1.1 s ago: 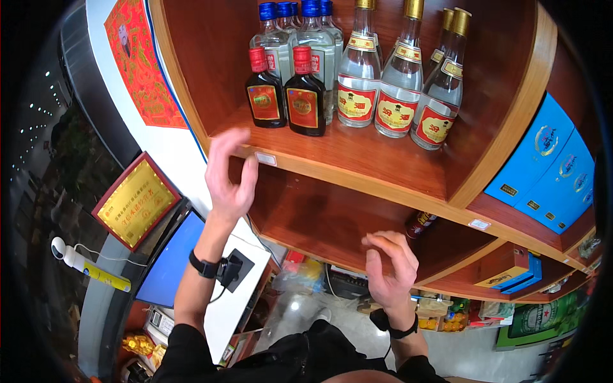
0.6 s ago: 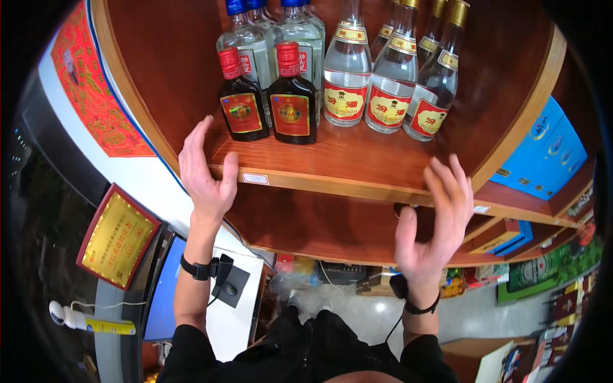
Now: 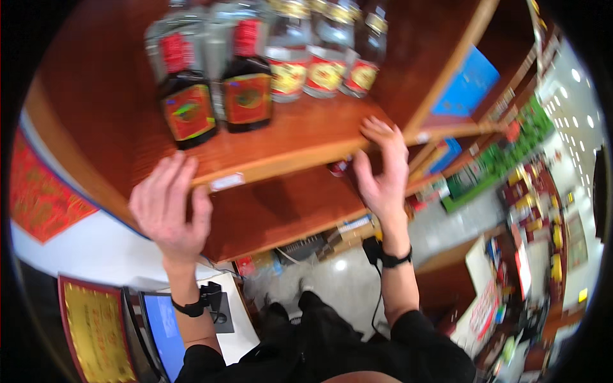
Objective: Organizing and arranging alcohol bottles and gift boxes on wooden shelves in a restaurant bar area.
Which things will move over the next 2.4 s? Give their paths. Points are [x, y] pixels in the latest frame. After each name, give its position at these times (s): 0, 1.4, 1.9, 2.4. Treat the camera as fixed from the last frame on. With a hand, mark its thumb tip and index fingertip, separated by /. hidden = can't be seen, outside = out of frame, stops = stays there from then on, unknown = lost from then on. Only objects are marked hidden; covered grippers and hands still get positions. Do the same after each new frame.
left hand: [196, 185]/[190, 160] [229, 139]/[218, 129] [203, 130]/[192, 127] [258, 143]/[238, 123]
right hand: [360, 154]/[366, 129] [433, 340]/[442, 343] stops

